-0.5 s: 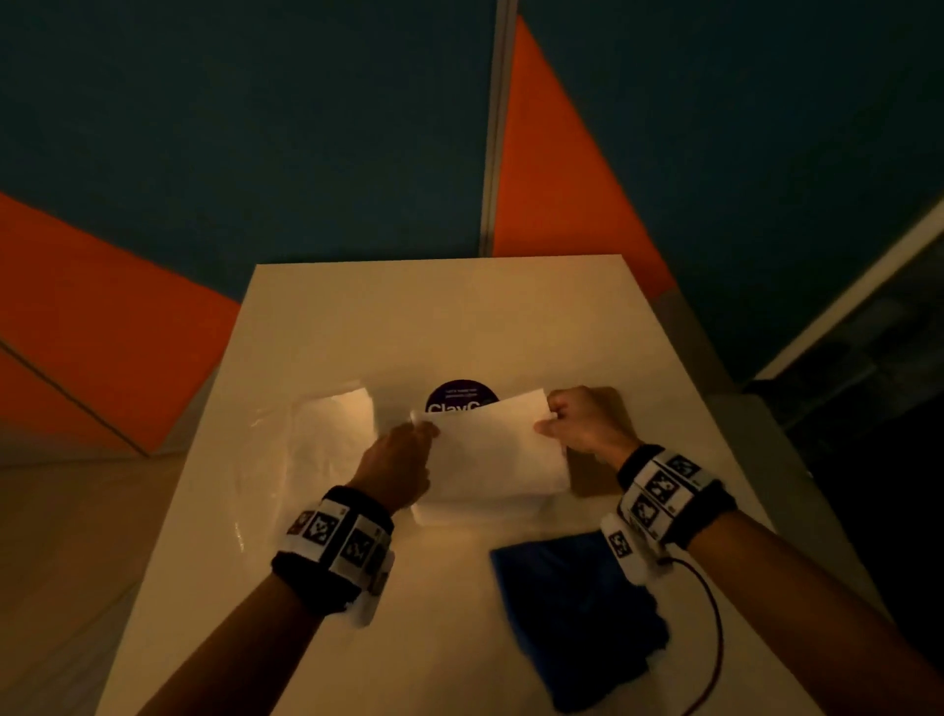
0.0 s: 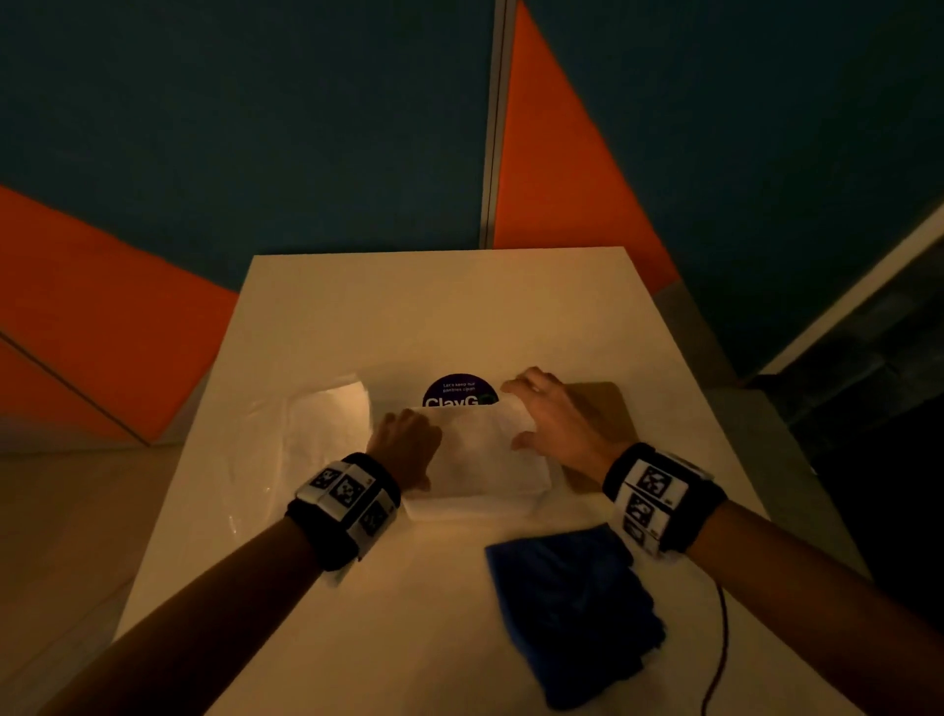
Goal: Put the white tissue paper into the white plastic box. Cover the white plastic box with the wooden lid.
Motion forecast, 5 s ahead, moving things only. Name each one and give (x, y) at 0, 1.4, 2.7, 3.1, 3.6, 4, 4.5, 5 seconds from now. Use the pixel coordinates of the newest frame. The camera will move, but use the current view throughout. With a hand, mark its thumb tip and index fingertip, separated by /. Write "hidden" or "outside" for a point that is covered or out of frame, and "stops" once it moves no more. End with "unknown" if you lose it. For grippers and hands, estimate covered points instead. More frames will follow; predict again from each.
wooden lid with slot: (600, 421) (603, 427) (485, 451) (482, 454) (475, 449) (478, 453) stops
left hand: (428, 475)/(435, 431) (437, 458)/(434, 415) (402, 457)/(397, 451) (401, 448)/(391, 432) (413, 403)/(409, 409) (443, 401)/(449, 395) (480, 447)/(488, 439) (497, 445)/(515, 420)
right hand: (511, 444)/(500, 389) (567, 473)/(591, 433) (509, 500)/(486, 446) (508, 503)/(484, 407) (512, 500)/(503, 396) (509, 505)/(501, 394) (511, 505)/(495, 405) (510, 505)/(495, 404)

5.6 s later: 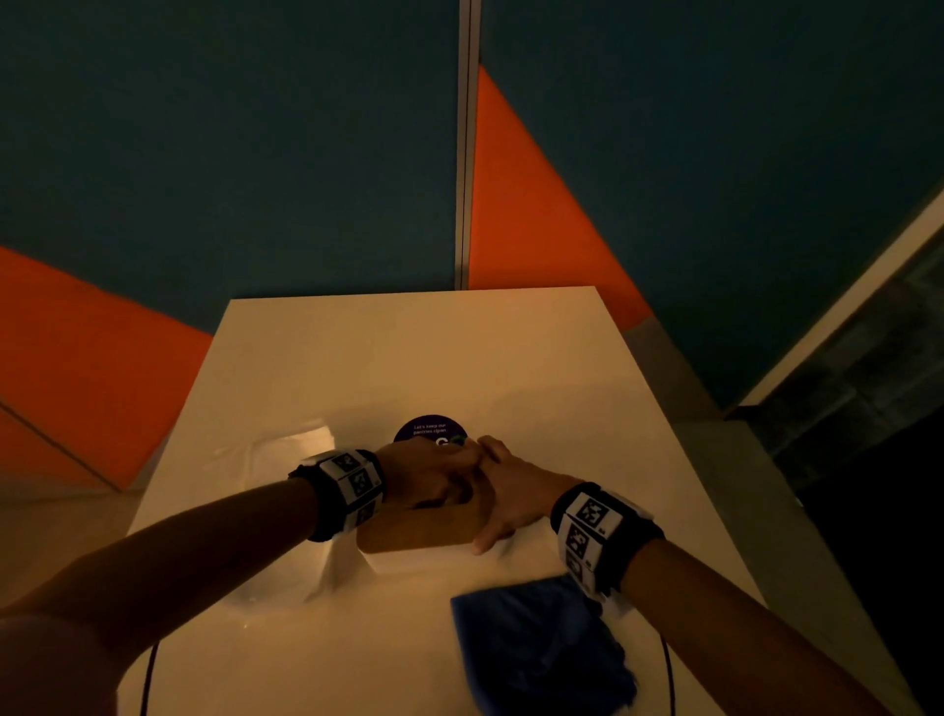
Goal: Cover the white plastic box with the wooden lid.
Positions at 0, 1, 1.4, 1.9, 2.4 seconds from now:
left hand: (464, 497)/(483, 486) (443, 465)/(438, 458) (428, 473)/(425, 462) (386, 567)/(368, 484) (367, 507)/(361, 510)
right hand: (474, 552)/(461, 446) (474, 554)/(467, 439) (474, 551)/(468, 439) (483, 559)/(501, 450) (477, 547)/(504, 457)

